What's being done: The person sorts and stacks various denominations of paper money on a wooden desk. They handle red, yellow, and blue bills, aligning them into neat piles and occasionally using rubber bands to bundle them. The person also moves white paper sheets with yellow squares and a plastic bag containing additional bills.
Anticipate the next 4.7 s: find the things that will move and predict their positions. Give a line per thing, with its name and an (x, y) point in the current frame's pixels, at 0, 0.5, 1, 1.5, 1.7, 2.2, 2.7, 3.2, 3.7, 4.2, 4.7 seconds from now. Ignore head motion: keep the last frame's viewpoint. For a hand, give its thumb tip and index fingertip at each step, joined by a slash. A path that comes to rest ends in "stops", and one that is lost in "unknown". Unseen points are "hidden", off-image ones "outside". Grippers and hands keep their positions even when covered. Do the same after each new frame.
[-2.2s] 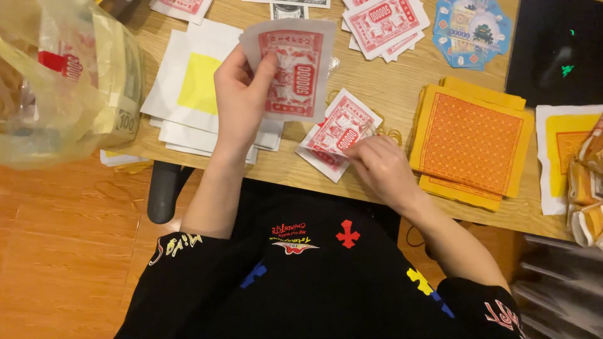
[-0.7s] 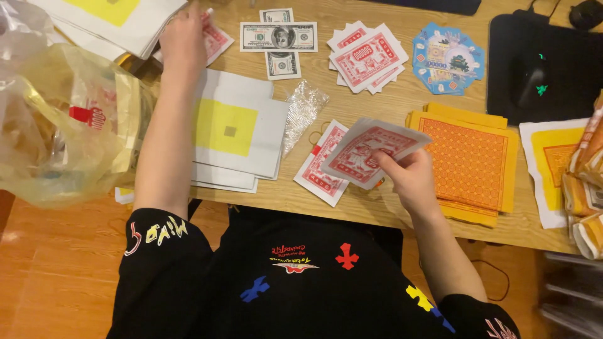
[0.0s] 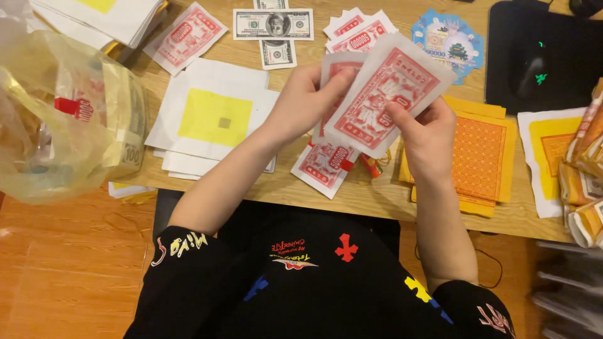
small stack of red bills: (382, 94) (386, 89) (404, 74) (411, 70) (395, 80) (392, 83) (377, 43) (371, 43) (361, 46) stops
thick stack of red 500000 bills: (325, 162) (325, 162) (325, 162) (325, 162) (325, 162) (325, 162) (325, 162) (325, 162) (341, 127) (338, 147) (328, 104)
left hand: (350, 70)/(347, 94) (343, 47)/(354, 78) (348, 37)/(356, 69) (393, 89)/(394, 58) (381, 85)/(388, 65) (371, 92)/(378, 62) (378, 60)/(377, 38) (348, 32)/(351, 25) (333, 142)/(320, 147) (316, 134)/(313, 116) (306, 103)/(304, 101)
right hand: (389, 104)/(398, 94) (408, 94)/(408, 89) (441, 85)/(441, 77) (424, 78)/(423, 78) (412, 88)/(419, 61) (405, 93)/(404, 71) (438, 55)/(420, 53) (388, 33)/(390, 30) (370, 91)/(368, 93) (344, 122)/(344, 112) (349, 108)/(354, 97)

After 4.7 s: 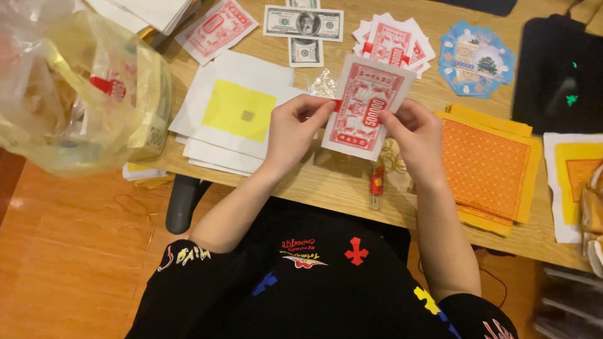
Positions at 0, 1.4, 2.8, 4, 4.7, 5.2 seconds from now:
thick stack of red 500000 bills: (367, 106) (320, 135) (349, 159) (352, 165) (348, 157) (345, 153)
red-orange lighter: (377, 185) (395, 154) (408, 154) (403, 166) (363, 159) (352, 159)
left hand: (332, 104)/(330, 102) (296, 107)/(335, 90) (341, 130)/(375, 118) (345, 144)/(381, 132) (329, 128)/(365, 110) (322, 124)/(355, 103)
right hand: (374, 113)/(380, 102) (387, 175)/(400, 140) (405, 158)/(410, 144) (391, 184)/(383, 166) (349, 167)/(352, 152) (355, 166)/(353, 158)

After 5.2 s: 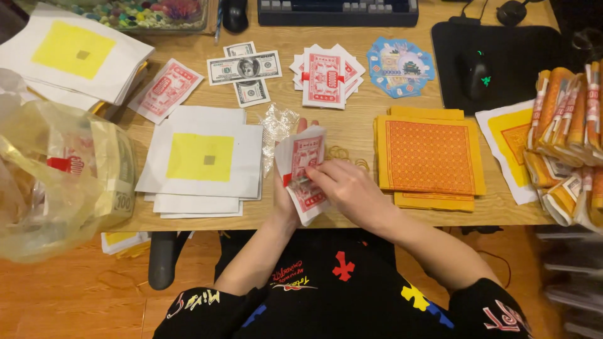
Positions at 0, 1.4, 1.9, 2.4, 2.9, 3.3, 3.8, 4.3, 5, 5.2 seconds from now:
thick stack of red 500000 bills: (304, 173) (299, 174) (300, 175) (296, 171) (306, 171) (304, 172) (296, 166) (309, 168) (297, 161) (298, 166)
left hand: (278, 152)/(303, 127) (273, 160)/(306, 143) (260, 155)/(294, 124) (254, 146)/(299, 121) (266, 147)/(311, 125) (286, 148)/(312, 134) (270, 146)/(291, 135) (257, 164)/(273, 159) (267, 167)/(279, 167) (294, 145)/(307, 148)
right hand: (314, 182)/(311, 176) (312, 174)/(311, 164) (309, 190)/(311, 182) (295, 184)/(300, 175) (318, 181)/(320, 178) (315, 179)/(312, 173) (303, 177)/(311, 167) (313, 179)/(319, 172) (308, 176)/(311, 169) (307, 175)/(313, 171)

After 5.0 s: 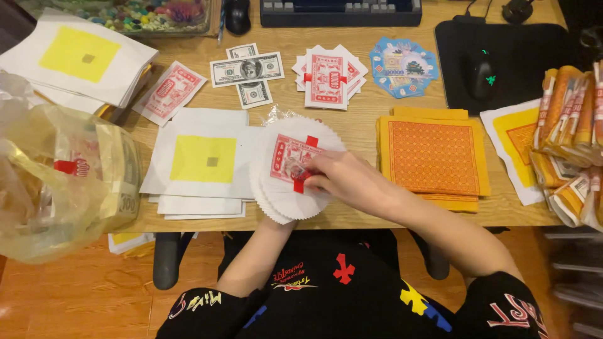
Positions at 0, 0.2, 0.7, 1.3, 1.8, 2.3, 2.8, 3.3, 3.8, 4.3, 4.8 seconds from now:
thick stack of red 500000 bills: (298, 166) (298, 172) (299, 173) (319, 146) (268, 125) (305, 165) (319, 176) (315, 176) (302, 177) (311, 191) (312, 193)
red-orange lighter: (301, 174) (302, 179) (301, 180) (327, 153) (342, 172) (331, 205) hidden hidden hidden hidden hidden
left hand: (268, 172)/(280, 172) (294, 151)/(307, 153) (303, 147)/(313, 153) (313, 171)/(303, 140) (265, 147)/(245, 126) (295, 174)/(285, 150) (305, 185)/(297, 159) (304, 184)/(298, 160) (303, 178)/(300, 157) (306, 171)/(288, 133) (311, 163)/(311, 156)
right hand: (307, 183)/(311, 175) (306, 182)/(312, 178) (301, 187)/(303, 171) (317, 154)/(326, 143) (335, 180)/(341, 170) (343, 154)/(351, 119) (332, 158)/(339, 121) (324, 159)/(327, 125) (330, 158)/(332, 153) (339, 163)/(340, 125) (336, 160)/(338, 118)

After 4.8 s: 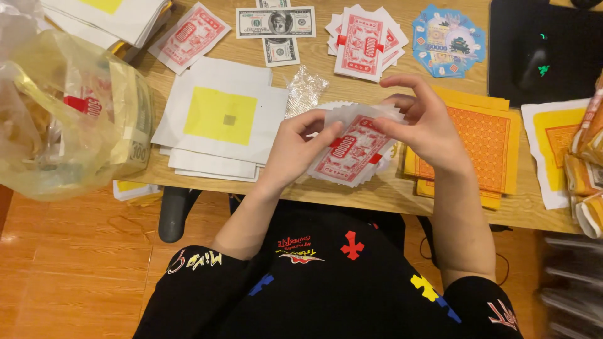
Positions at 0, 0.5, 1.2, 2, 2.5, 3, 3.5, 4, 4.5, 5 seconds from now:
thick stack of red 500000 bills: (358, 162) (358, 162) (358, 162) (344, 139) (343, 139) (378, 117) (354, 118) (345, 117) stops
bunch of red bills with red band: (355, 147) (355, 122) (333, 90) (370, 37) stops
left hand: (342, 128)/(342, 120) (329, 128)/(335, 104) (308, 104)/(305, 90) (354, 162)/(346, 162) (350, 169)/(347, 161) (338, 165)/(329, 170) (349, 133)/(342, 114) (341, 132)/(338, 116) (345, 133)/(340, 115) (341, 131)/(333, 111)
right hand: (371, 127)/(382, 81) (375, 121)/(384, 107) (362, 106)/(366, 94) (357, 93)/(354, 90) (348, 130)/(344, 97) (394, 111)/(401, 66) (370, 113)/(391, 73) (380, 125)/(406, 73) (371, 112)/(390, 65) (375, 99)/(380, 95)

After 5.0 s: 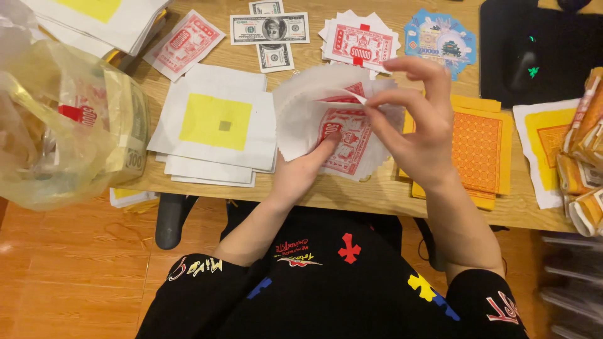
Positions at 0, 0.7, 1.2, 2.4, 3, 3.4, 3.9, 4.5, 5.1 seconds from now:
thick stack of red 500000 bills: (339, 122) (354, 152) (354, 152) (354, 152) (354, 152) (354, 152) (354, 152) (354, 147) (359, 143)
bunch of red 500000 bills: hidden (362, 145) (371, 147) (373, 70) (432, 34) (377, 62) (374, 40) (359, 47) (359, 47)
left hand: (336, 135)/(327, 115) (364, 158)/(346, 141) (333, 127)/(336, 115) (350, 73)/(359, 55) (297, 42)/(299, 30) (346, 57)/(342, 41) (336, 93)/(345, 83) (357, 171)/(353, 166) (356, 175)/(354, 170)
right hand: (368, 104)/(372, 100) (371, 135)/(380, 100) (383, 134)/(402, 80) (380, 78)/(378, 56) (445, 28)/(447, 37) (415, 60)/(421, 65) (396, 58)/(395, 62) (365, 109)/(365, 111) (365, 135)/(364, 120)

